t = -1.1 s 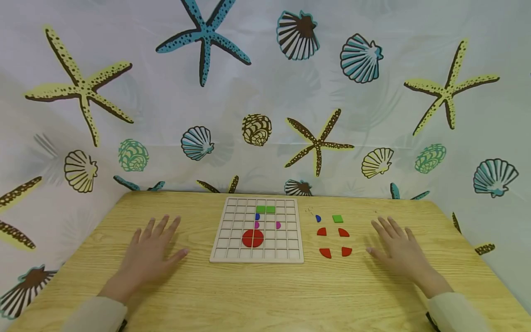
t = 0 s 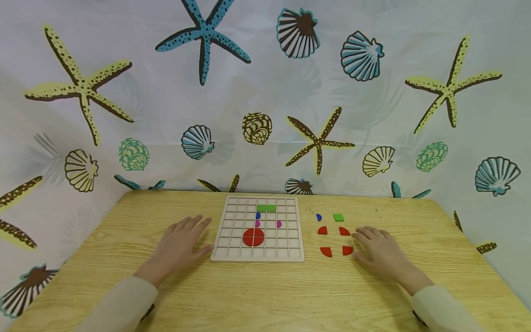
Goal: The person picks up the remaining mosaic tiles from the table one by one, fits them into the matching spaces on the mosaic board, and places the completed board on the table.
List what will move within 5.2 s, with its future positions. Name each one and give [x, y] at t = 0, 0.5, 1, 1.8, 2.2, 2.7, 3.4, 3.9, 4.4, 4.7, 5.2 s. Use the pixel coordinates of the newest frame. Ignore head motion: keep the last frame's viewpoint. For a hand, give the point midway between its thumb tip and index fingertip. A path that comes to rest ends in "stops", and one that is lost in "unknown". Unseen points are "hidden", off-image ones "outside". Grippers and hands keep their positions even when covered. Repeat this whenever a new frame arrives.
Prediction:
red quarter-circle tile: [347, 250] [347, 250] [346, 249] [346, 249] [348, 247] [340, 242] [317, 241] [300, 239] [289, 240] [285, 239] [283, 240]
left hand: [205, 225] [210, 224] [212, 227] [213, 231] stops
right hand: [329, 236] [325, 243] [324, 243] [323, 243] [324, 242] [319, 237] [298, 234] [281, 233] [271, 234] [268, 234] [266, 234]

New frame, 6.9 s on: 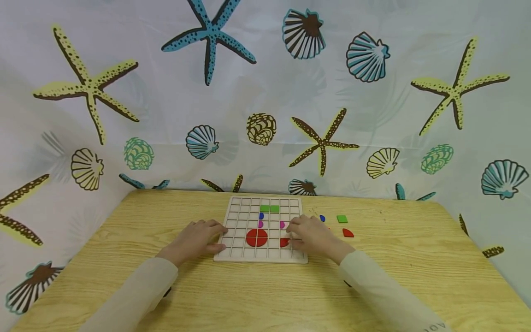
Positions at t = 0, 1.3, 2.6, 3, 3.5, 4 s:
red quarter-circle tile: hidden [328, 252] [329, 251] [325, 248] [312, 243] [298, 242]
right hand: [272, 230] [310, 241] [310, 246] [306, 242] [294, 238] [281, 235]

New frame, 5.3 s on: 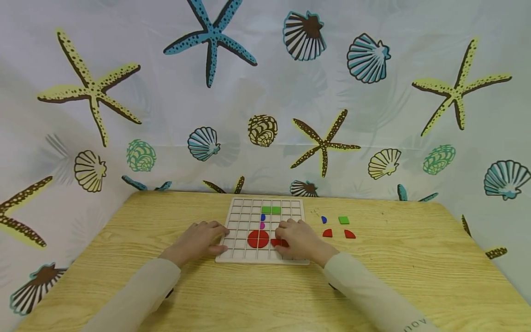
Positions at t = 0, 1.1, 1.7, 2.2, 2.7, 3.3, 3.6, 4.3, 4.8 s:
right hand: [261, 235] [262, 235] [271, 232] [291, 229] [304, 228] stops

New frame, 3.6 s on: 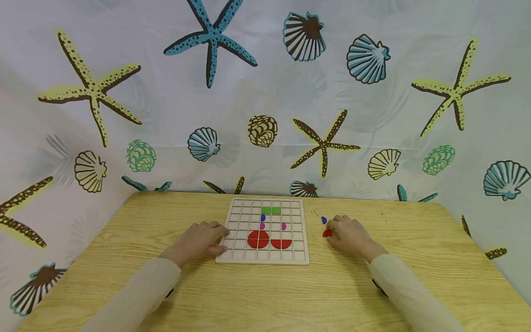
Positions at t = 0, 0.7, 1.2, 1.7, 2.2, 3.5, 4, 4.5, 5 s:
red quarter-circle tile: [328, 233] [328, 233] [327, 232] [320, 230] [306, 230] [277, 233] stops
right hand: [308, 227] [308, 228] [308, 228] [302, 225] [289, 225] [262, 227] stops

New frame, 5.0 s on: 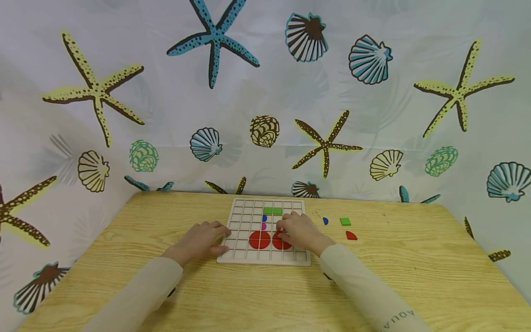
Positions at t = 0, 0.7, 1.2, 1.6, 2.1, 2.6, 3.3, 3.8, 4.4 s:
right hand: [263, 227] [264, 228] [265, 227] [270, 226] [288, 225] [309, 226] [326, 228] stops

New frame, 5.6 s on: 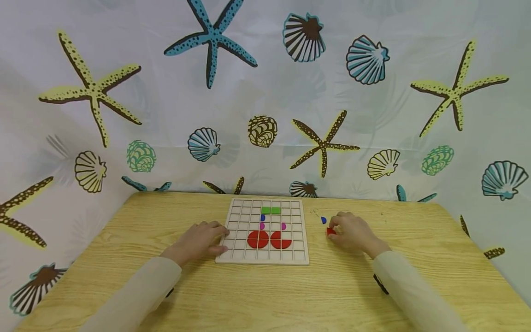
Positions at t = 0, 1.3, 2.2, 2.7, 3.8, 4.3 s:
red quarter-circle tile: [331, 231] [292, 233] [286, 233] stops
right hand: [310, 227] [275, 228] [270, 228] [271, 229] [280, 224] [295, 218]

